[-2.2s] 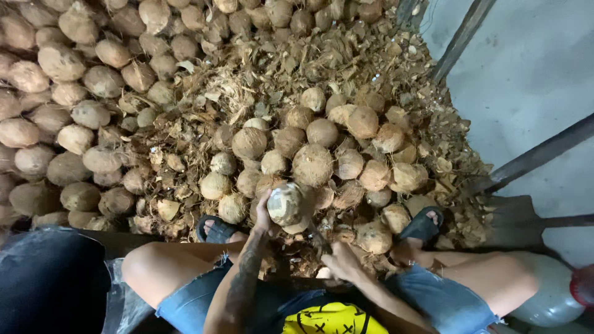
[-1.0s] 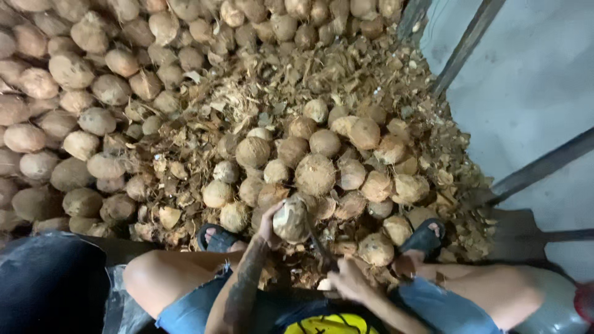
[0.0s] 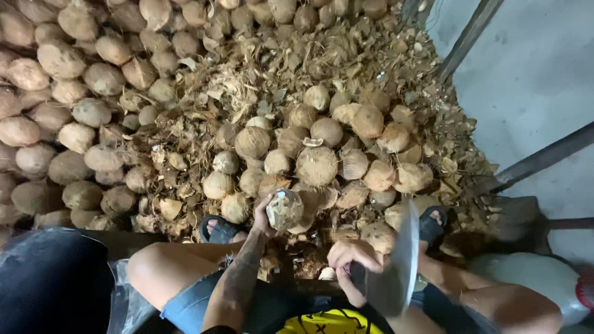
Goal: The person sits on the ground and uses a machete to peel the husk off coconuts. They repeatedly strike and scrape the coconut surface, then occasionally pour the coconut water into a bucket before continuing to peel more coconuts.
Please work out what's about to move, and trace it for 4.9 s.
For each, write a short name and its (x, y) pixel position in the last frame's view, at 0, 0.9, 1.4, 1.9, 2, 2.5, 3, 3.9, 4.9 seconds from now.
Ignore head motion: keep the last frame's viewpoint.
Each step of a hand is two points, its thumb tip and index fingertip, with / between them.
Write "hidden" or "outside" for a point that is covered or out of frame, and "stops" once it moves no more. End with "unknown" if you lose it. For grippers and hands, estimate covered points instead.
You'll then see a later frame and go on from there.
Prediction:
curved machete: (394, 264) (314, 247) (328, 248) (329, 243) (317, 240) (376, 290) (315, 225) (319, 234) (334, 247)
gray partly shelled coconut: (285, 211) (288, 208) (295, 220) (283, 207) (284, 208) (283, 209) (277, 199) (294, 206) (285, 205)
left hand: (272, 197)/(289, 198) (274, 194)/(287, 188) (284, 201)/(293, 192) (268, 196)/(277, 192) (268, 198)/(281, 195) (265, 201)/(284, 198) (255, 197)/(271, 187) (278, 189)/(295, 193) (270, 196)/(285, 191)
right hand: (336, 267)/(338, 276) (308, 272)/(313, 278) (328, 263)/(327, 251) (324, 274)/(331, 274) (324, 271)/(324, 274) (323, 270)/(329, 274) (304, 267)/(307, 274) (317, 262)/(325, 268) (334, 266)/(340, 279)

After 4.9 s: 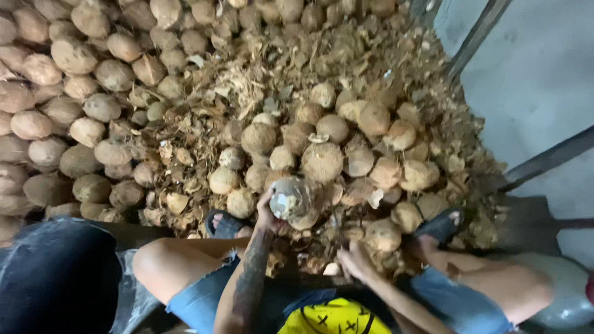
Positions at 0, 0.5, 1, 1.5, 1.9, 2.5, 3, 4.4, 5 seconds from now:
curved machete: (338, 241) (329, 244) (350, 263) (318, 238) (393, 268) (388, 232) (318, 234) (330, 222) (322, 229)
gray partly shelled coconut: (290, 199) (287, 204) (293, 204) (293, 199) (289, 203) (292, 211) (292, 208) (284, 198) (296, 203)
left hand: (275, 190)/(290, 185) (273, 192)/(283, 188) (281, 195)/(294, 194) (277, 193)/(291, 187) (278, 194)/(291, 192) (279, 197)/(292, 197) (279, 195)/(291, 192) (258, 194)/(284, 184) (282, 197)/(296, 193)
right hand: (338, 260)/(344, 273) (327, 261)/(329, 267) (347, 271)/(332, 271) (307, 269)/(310, 272) (334, 284)/(336, 289) (344, 259)/(343, 256) (326, 269)/(331, 275) (316, 265)/(318, 267) (330, 268)/(331, 274)

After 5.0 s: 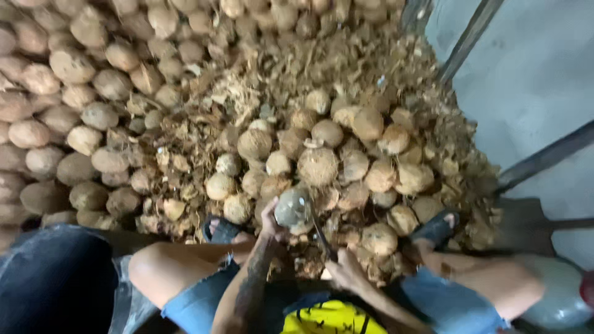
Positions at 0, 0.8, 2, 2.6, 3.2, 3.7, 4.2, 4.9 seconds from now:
curved machete: (320, 236) (322, 250) (327, 242) (401, 257) (335, 218) (322, 241) (344, 237) (328, 234)
left hand: (280, 204)/(294, 200) (277, 204)/(291, 199) (287, 210)/(291, 195) (271, 199)/(280, 194) (273, 199)/(288, 194) (276, 201)/(288, 195) (276, 201)/(292, 194) (271, 200)/(285, 201)
right hand: (328, 274)/(330, 281) (324, 273)/(328, 280) (335, 272)/(337, 277) (346, 289)/(353, 287) (332, 256)/(337, 258) (327, 267)/(332, 272) (346, 260)/(355, 268) (335, 270)/(339, 269)

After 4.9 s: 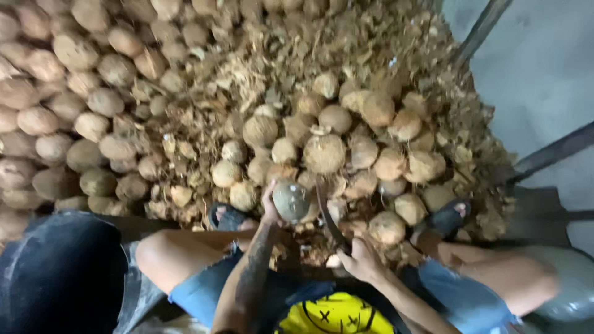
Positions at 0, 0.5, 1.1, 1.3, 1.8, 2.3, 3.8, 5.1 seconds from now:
curved machete: (332, 223) (321, 235) (325, 231) (323, 234) (312, 232) (325, 234) (316, 234) (320, 124)
left hand: (275, 188)/(290, 189) (274, 187)/(291, 189) (273, 184)/(287, 184) (272, 188)/(286, 188) (275, 187)/(294, 190) (275, 188)/(291, 187) (285, 182)/(305, 189) (271, 184)/(291, 187)
right hand: (339, 259)/(343, 258) (333, 265)/(338, 261) (333, 267)/(341, 268) (336, 262)/(343, 263) (334, 267)/(331, 260) (330, 265)/(337, 261) (332, 260)/(335, 257) (331, 137)/(333, 143)

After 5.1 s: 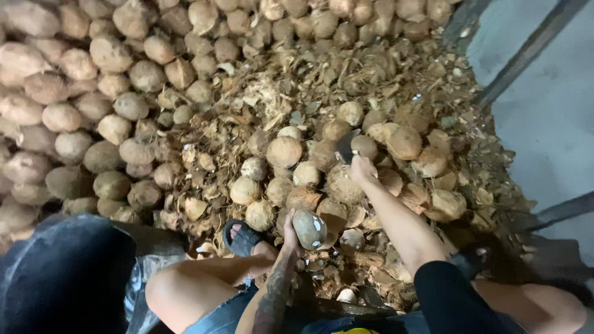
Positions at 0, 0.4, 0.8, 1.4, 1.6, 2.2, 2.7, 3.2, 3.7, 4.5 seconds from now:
curved machete: (346, 148) (351, 161) (351, 161) (351, 161) (351, 161) (351, 161) (351, 161) (349, 155) (346, 150) (367, 184)
gray partly shelled coconut: (309, 229) (288, 214) (121, 229) (126, 284) (142, 281) (166, 281) (135, 279) hidden hidden hidden
left hand: (296, 205)/(314, 209) (272, 192)/(283, 195) (80, 225)/(116, 207) (140, 320)/(151, 330) (140, 321)/(153, 333) (137, 327)/outside (132, 324)/(137, 323) (193, 190)/(196, 183) (313, 202)/(311, 199) (323, 204)/(303, 182)
right hand: (357, 162)/(357, 169) (279, 207)/(284, 197) (124, 239)/(115, 200) (134, 300)/(120, 285) (153, 292)/(139, 285) (172, 278)/(174, 275) (121, 258)/(128, 252) (294, 154)/(293, 151) (345, 174)/(357, 169) (353, 213)/(359, 212)

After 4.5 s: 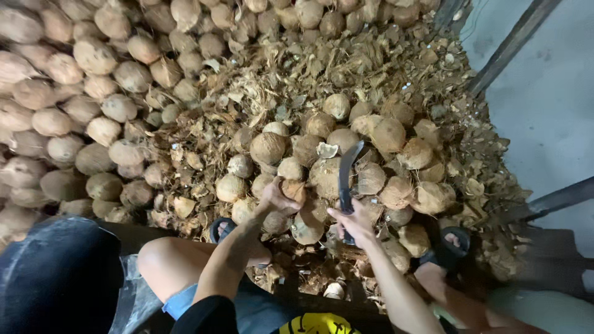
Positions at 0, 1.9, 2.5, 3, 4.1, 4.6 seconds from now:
curved machete: (345, 186) (323, 258) (335, 272) (373, 264) (346, 270) (342, 270)
reddish brown coconut: (291, 194) (299, 220) (301, 226) (294, 225) (297, 226) (299, 231)
left hand: (304, 205)/(287, 183) (283, 211)/(300, 208) (285, 211)/(304, 209) (277, 211)/(302, 212) (281, 209)/(297, 208) (287, 215)/(302, 215)
right hand: (330, 215)/(338, 213) (329, 286)/(331, 299) (333, 298)/(336, 296) (340, 324)/(346, 326) (336, 296)/(341, 308) (334, 296)/(341, 306)

